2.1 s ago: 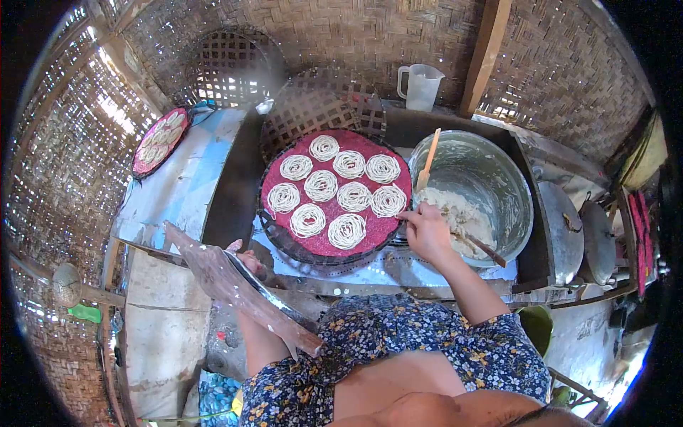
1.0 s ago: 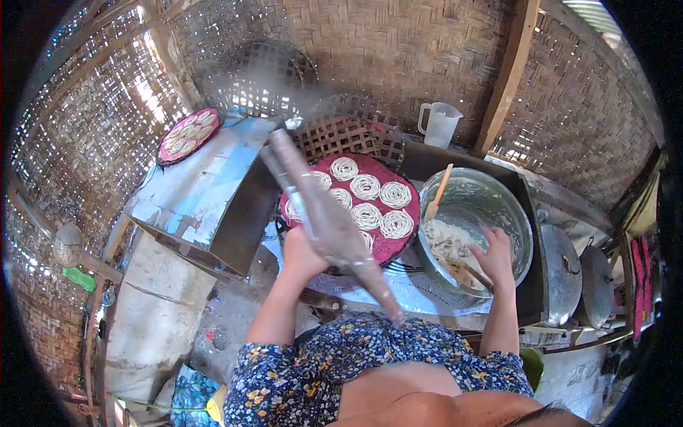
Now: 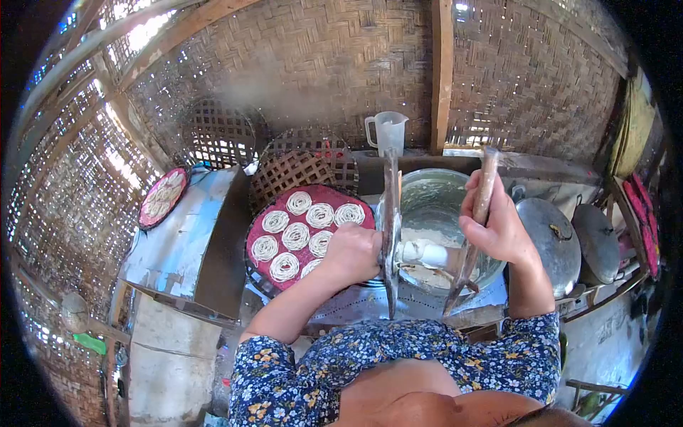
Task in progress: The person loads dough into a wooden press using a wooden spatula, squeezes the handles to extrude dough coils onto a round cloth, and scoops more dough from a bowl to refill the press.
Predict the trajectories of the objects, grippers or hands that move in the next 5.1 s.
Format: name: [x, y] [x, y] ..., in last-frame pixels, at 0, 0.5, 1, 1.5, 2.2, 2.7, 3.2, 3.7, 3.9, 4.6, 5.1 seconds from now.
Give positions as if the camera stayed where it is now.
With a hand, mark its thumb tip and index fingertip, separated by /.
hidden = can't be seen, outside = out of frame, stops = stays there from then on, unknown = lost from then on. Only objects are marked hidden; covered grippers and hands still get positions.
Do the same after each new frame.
wooden press half with metal dough cylinder: [388, 241] [389, 223] [386, 234] [326, 214] [251, 270] [247, 210] [301, 204] [389, 226] [402, 234] [390, 212] [408, 221]
wooden press half with white plunger: [461, 254] [458, 236] [458, 206] [391, 221] [346, 264] [335, 272] [356, 269] [401, 267] [415, 269] [408, 254] [425, 258]
dark-handled wooden dough spatula: [461, 282] [461, 282] [461, 282] [461, 282] [471, 266] [466, 268] [475, 274] [495, 227] [481, 229] [484, 206] [482, 203]
left hand: [374, 257]/[373, 247] [382, 244]/[379, 235] [390, 246]/[388, 223] [352, 217]/[348, 203] [290, 252]/[285, 240] [323, 246]/[317, 236] [368, 227]/[362, 216] [395, 232]/[390, 216] [412, 244]/[406, 222] [400, 222]/[396, 203] [420, 225]/[406, 216]
right hand: [466, 219]/[471, 185] [463, 189]/[469, 175] [508, 189]/[510, 185] [444, 260]/[445, 245] [498, 256]/[498, 250] [465, 272]/[466, 268] [465, 281]/[471, 275] [515, 247]/[507, 233] [506, 238]/[496, 225] [500, 212]/[500, 204] [460, 220]/[459, 213]

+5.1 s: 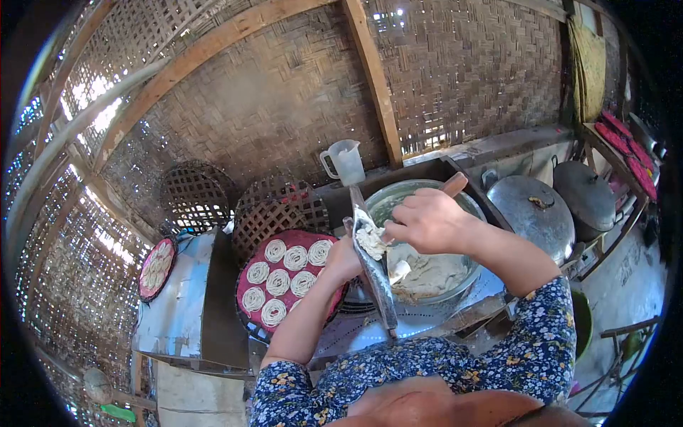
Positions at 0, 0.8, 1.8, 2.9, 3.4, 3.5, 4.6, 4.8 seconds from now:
wooden press half with metal dough cylinder: [368, 246] [344, 242] [357, 239] [360, 235] [329, 228] [311, 226] [300, 225] [302, 216]
wooden press half with white plunger: [394, 275] [374, 273] [389, 264] [390, 264] [367, 267] [364, 266] [360, 239] [362, 233]
dark-handled wooden dough spatula: [416, 213] [406, 209] [374, 220] [385, 230] [406, 236] [421, 221] [413, 220] [425, 210]
left hand: [378, 247]/[367, 241] [354, 245]/[351, 235] [362, 235]/[361, 224] [359, 224]/[363, 220] [345, 224]/[345, 217] [340, 237]/[335, 225] [311, 224]/[318, 215] [314, 217]/[323, 208]
right hand: [404, 235]/[400, 229] [436, 212]/[438, 197] [401, 238]/[399, 229] [404, 240]/[411, 231] [427, 237]/[426, 229] [438, 232]/[434, 225] [419, 234]/[422, 224] [424, 232]/[427, 229]

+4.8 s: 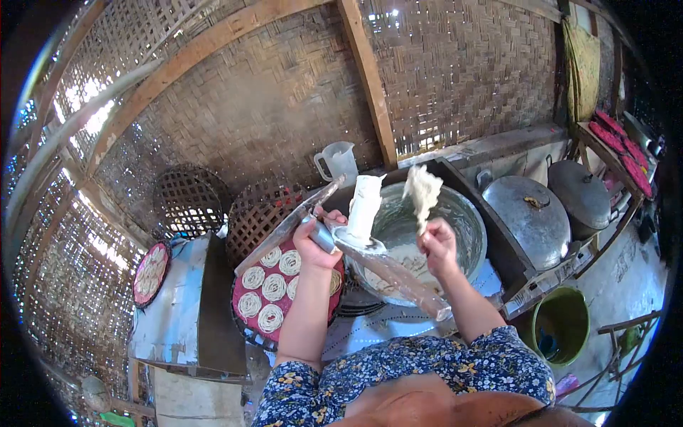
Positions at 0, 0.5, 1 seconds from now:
wooden press half with metal dough cylinder: [298, 221] [300, 252] [278, 259]
wooden press half with white plunger: [360, 237] [363, 241] [382, 296]
dark-handled wooden dough spatula: [423, 213] [421, 222] [457, 284]
left hand: [310, 222]/[319, 212] [342, 255]/[326, 235] [325, 287]/[319, 255]
right hand: [422, 235]/[425, 232] [437, 241]/[436, 240] [440, 264]/[373, 290]

